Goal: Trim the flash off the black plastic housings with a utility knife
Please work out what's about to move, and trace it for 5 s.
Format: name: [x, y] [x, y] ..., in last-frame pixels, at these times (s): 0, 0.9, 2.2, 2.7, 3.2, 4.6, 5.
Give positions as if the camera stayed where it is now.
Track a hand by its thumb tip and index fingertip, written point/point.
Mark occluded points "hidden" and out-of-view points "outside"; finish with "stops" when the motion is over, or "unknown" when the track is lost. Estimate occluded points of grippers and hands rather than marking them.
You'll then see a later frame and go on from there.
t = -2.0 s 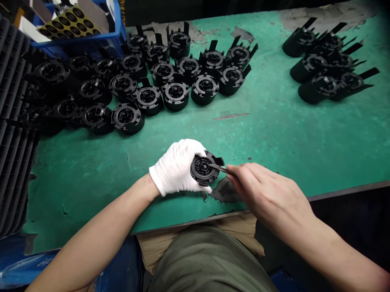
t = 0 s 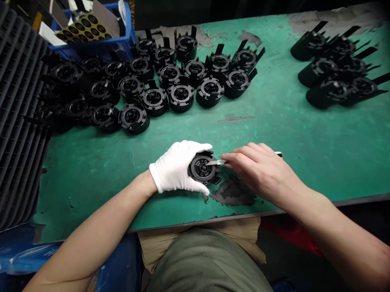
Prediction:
metal utility knife: [223, 162] [222, 160] [221, 175] [221, 179] [228, 161] [225, 167] [225, 169]
left hand: [210, 200]/[213, 148] [211, 199]/[212, 149] [210, 193]/[212, 150] [214, 186]/[210, 146] stops
right hand: [230, 164]/[225, 159] [232, 161]/[223, 158] [237, 179]/[225, 172] [227, 183]/[221, 178] [232, 168]/[228, 161] [241, 177]/[230, 168] [240, 179]/[231, 176]

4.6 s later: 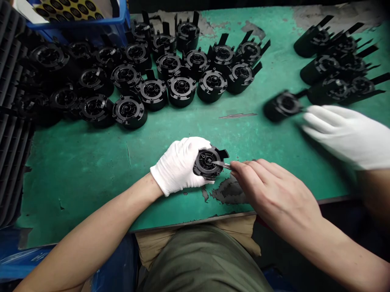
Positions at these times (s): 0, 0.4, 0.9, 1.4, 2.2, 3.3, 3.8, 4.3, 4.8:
metal utility knife: [227, 166] [227, 168] [232, 171] [233, 168] [263, 176] [226, 149] [223, 158] [222, 158] [220, 153]
left hand: [214, 182]/[210, 149] [215, 184]/[211, 150] [219, 199]/[202, 155] [212, 189]/[212, 150] [214, 187]/[204, 136] [211, 169]/[201, 138] [222, 190]/[206, 156] [217, 186]/[206, 151] [216, 186]/[204, 151]
right hand: [244, 177]/[232, 167] [242, 179]/[234, 176] [238, 179]/[235, 172] [236, 177]/[234, 169] [258, 183]/[253, 169] [237, 151]/[229, 147] [237, 160]/[228, 157] [248, 152]/[226, 151] [235, 147]/[219, 149]

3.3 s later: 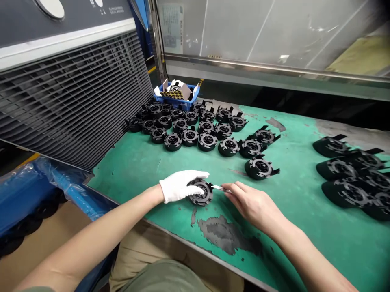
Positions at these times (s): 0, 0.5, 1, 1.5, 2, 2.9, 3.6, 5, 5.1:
metal utility knife: [222, 189] [218, 197] [217, 195] [217, 191] [220, 196] [218, 191] stops
left hand: [205, 196]/[207, 173] [206, 216]/[206, 187] [204, 213]/[207, 184] [204, 213]/[206, 184] [205, 214]/[206, 186] [204, 214]/[206, 184] stops
right hand: [228, 193]/[225, 189] [228, 203]/[223, 198] [238, 200]/[221, 191] [228, 190]/[217, 187] [235, 202]/[223, 192] [234, 191]/[220, 186] [240, 199]/[222, 191] stops

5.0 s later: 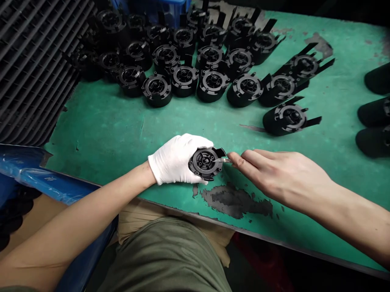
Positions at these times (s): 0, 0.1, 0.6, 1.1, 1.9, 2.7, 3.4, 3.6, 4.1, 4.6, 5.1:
metal utility knife: [227, 160] [226, 161] [227, 163] [227, 164] [224, 167] [225, 171] [221, 170] [221, 166] [226, 170] [223, 167] [220, 165]
right hand: [260, 163]/[233, 153] [259, 166]/[233, 156] [260, 171]/[230, 158] [264, 174]/[233, 161] [255, 176]/[231, 165] [241, 178]/[232, 170] [241, 177]/[228, 171] [243, 175]/[228, 169] [238, 177]/[232, 166] [235, 176]/[224, 163] [240, 172]/[227, 168]

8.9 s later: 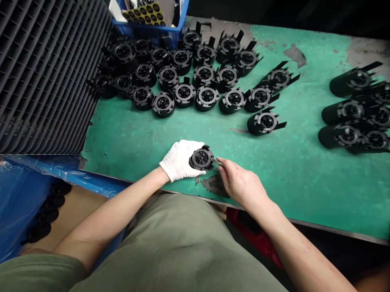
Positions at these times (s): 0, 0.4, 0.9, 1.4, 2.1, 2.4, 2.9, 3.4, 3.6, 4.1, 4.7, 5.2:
right hand: [221, 168]/[218, 161] [221, 169]/[220, 158] [223, 169]/[220, 159] [226, 165]/[220, 161] [230, 164]/[222, 160] [227, 169]/[225, 158] [224, 170]/[220, 162] [230, 172]/[222, 163] [230, 171]/[221, 161] [232, 174]/[221, 163] [231, 175]/[221, 166] unknown

